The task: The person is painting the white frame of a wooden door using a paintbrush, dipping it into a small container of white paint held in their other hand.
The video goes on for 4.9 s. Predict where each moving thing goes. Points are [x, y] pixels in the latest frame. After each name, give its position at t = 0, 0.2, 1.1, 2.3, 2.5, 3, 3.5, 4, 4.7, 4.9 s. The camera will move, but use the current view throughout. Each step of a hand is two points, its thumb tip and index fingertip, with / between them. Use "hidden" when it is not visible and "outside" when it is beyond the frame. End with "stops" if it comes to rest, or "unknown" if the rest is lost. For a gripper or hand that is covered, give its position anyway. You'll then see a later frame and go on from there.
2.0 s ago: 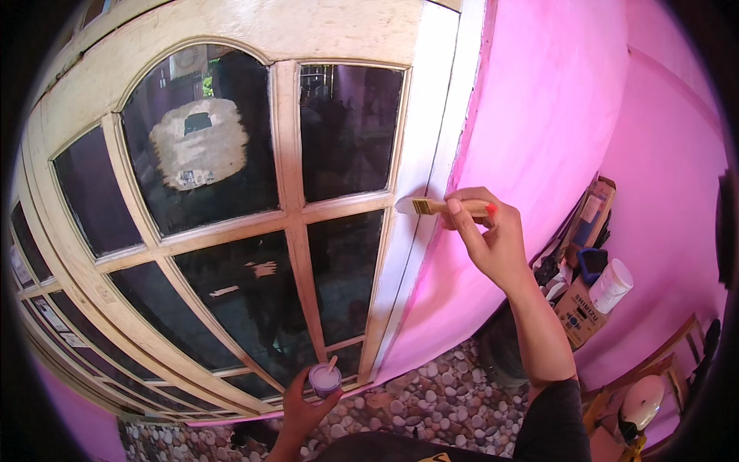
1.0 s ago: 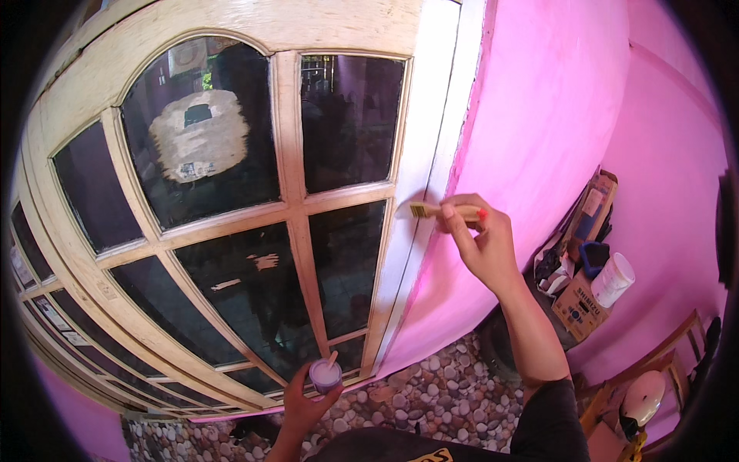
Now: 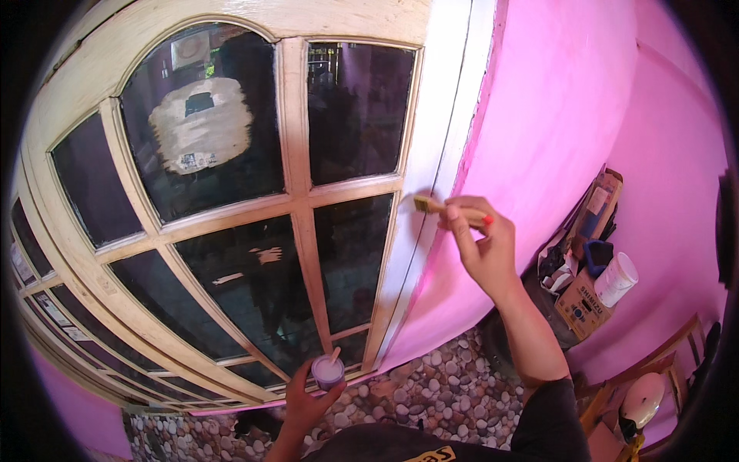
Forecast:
wooden-handled paintbrush: [447, 209] [457, 209] [455, 211] [456, 213] [434, 257] [431, 258] [427, 266] [451, 241] [420, 333] [397, 354]
small paint can with stir stick: [328, 372] [326, 373] [324, 372] [323, 371] [323, 371] [324, 373] [325, 374] [326, 375] [335, 363] [338, 360]
right hand: [450, 214]/[447, 211] [464, 212]/[461, 208] [461, 220]/[459, 216] [471, 215]/[469, 210] [438, 259]/[437, 254] [437, 257]/[437, 255] [432, 264]/[432, 259] [460, 249]/[461, 244] [439, 333]/[439, 326] [408, 353]/[411, 347]

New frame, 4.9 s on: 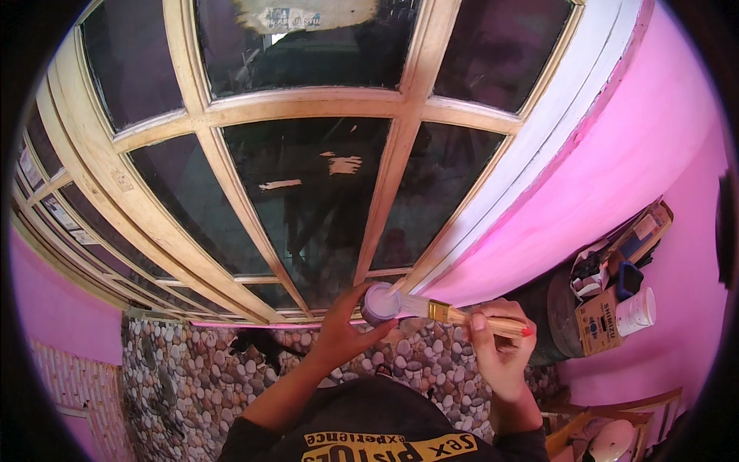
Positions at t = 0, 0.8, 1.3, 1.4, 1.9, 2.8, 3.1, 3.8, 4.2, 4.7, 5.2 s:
wooden-handled paintbrush: [460, 316] [438, 305] [473, 280] [478, 281] [504, 279] [639, 136] [644, 96] [625, 79] [623, 84] [618, 80] [615, 78]
small paint can with stir stick: [380, 304] [389, 305] [407, 298] [414, 297] [439, 290] [395, 288] [394, 287] [392, 285] [390, 286] stops
left hand: [394, 325]/[375, 284] [402, 326]/[388, 284] [418, 319]/[402, 277] [426, 316]/[409, 275] [451, 310]/[433, 272] [407, 313]/[391, 273] [402, 309]/[387, 270] [399, 305]/[384, 270] [398, 307]/[384, 270] stops
right hand: [472, 318]/[477, 313] [439, 302]/[444, 298] [500, 266]/[487, 271] [504, 266]/[492, 273] [531, 265]/[517, 273] [661, 156]/[650, 155] [659, 112]/[658, 113] [626, 92]/[636, 95] [617, 92]/[633, 98] [611, 87]/[627, 93] [607, 85]/[629, 86]

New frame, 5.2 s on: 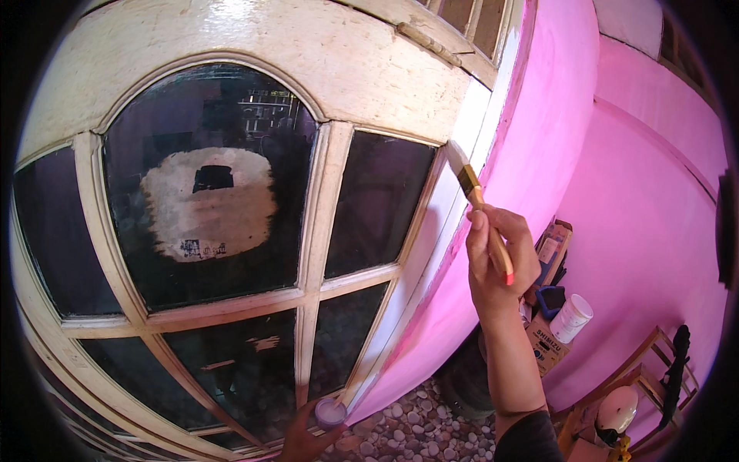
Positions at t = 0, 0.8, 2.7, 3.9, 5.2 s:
wooden-handled paintbrush: [479, 207] [474, 206] [444, 272] [480, 249] [458, 255]
right hand: [472, 215]/[493, 210] [468, 214]/[486, 212] [444, 277]/[454, 275] [471, 257]/[484, 251] [455, 279]/[458, 259]

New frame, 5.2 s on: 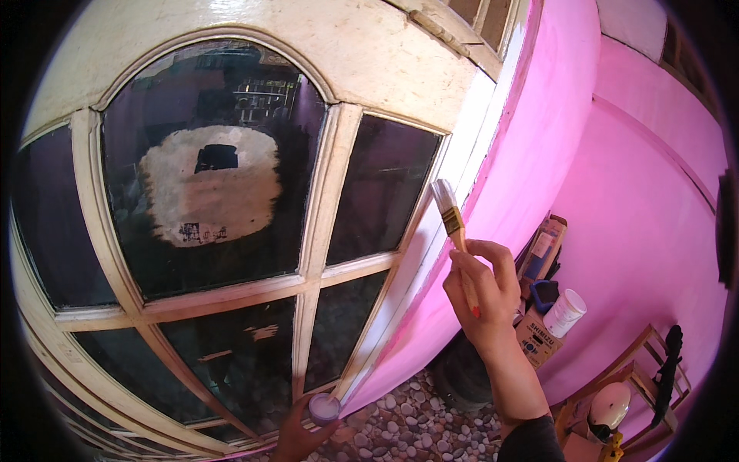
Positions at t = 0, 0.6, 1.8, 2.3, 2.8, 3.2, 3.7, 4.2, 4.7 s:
wooden-handled paintbrush: [460, 244] [476, 221] [465, 210] [459, 221] [453, 231] [442, 249] [437, 279] [450, 294] [405, 375]
small paint can with stir stick: [323, 410] hidden hidden [323, 408] [321, 408] [323, 407] [322, 406] [328, 395] [343, 385]
right hand: [456, 268]/[460, 247] [465, 248]/[473, 226] [459, 237]/[461, 216] unknown

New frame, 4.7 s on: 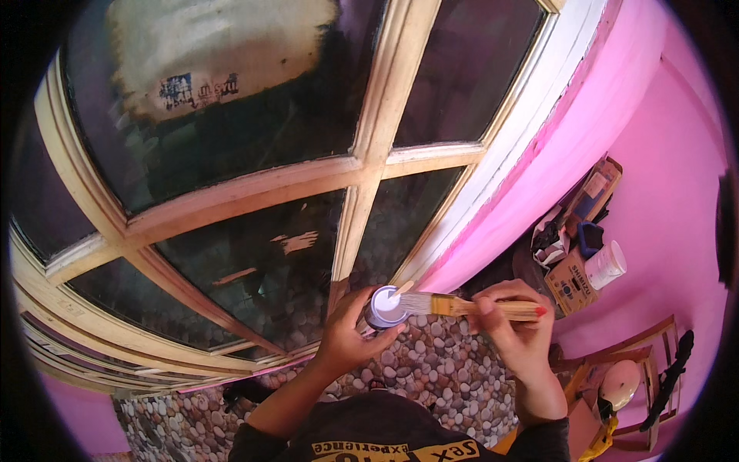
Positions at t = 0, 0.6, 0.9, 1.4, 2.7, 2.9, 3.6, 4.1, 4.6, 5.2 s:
wooden-handled paintbrush: [468, 307] [440, 309] [454, 299] [442, 313] [610, 106] [602, 103] [595, 109] [594, 110] [563, 134] [553, 150]
small paint can with stir stick: [387, 308] [385, 313] [383, 313] [380, 316] [371, 327] stops
left hand: [400, 329]/[381, 289] [399, 334]/[380, 292] [397, 335]/[377, 291] [389, 338]/[376, 293] [381, 345]/[368, 307] stops
right hand: [483, 302]/[483, 299] [446, 306]/[444, 305] [477, 284]/[466, 290] [479, 297]/[464, 308] [622, 123]/[622, 113] [614, 120]/[615, 112] [593, 119]/[605, 117] [584, 118]/[603, 121] [557, 143]/[576, 141] [548, 162]/[563, 159]

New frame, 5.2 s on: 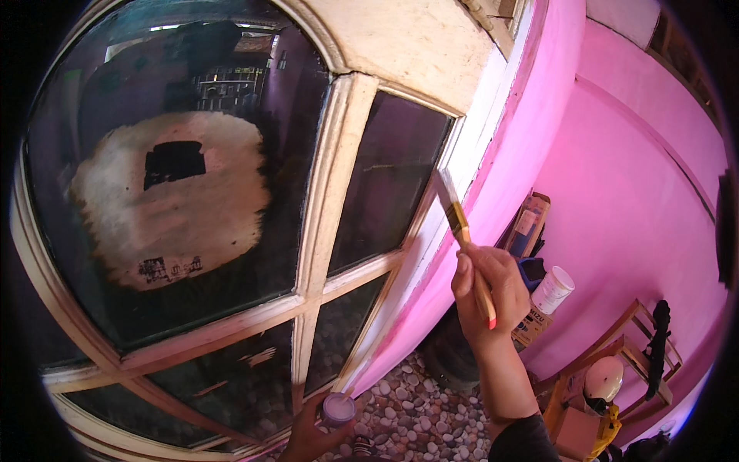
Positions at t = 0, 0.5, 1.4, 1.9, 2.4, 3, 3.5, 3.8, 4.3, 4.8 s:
wooden-handled paintbrush: [466, 243] [465, 254] [450, 290] [444, 299] [444, 298] [466, 290] [465, 267] [442, 291] [441, 303] [474, 281]
right hand: [463, 253]/[476, 250] [460, 265]/[475, 258] [446, 300]/[457, 293] [443, 306]/[453, 299] [444, 305]/[451, 300] [460, 304]/[476, 295] [461, 287]/[468, 271] [444, 306]/[445, 291] [441, 319]/[440, 304] [487, 283]/[483, 277]

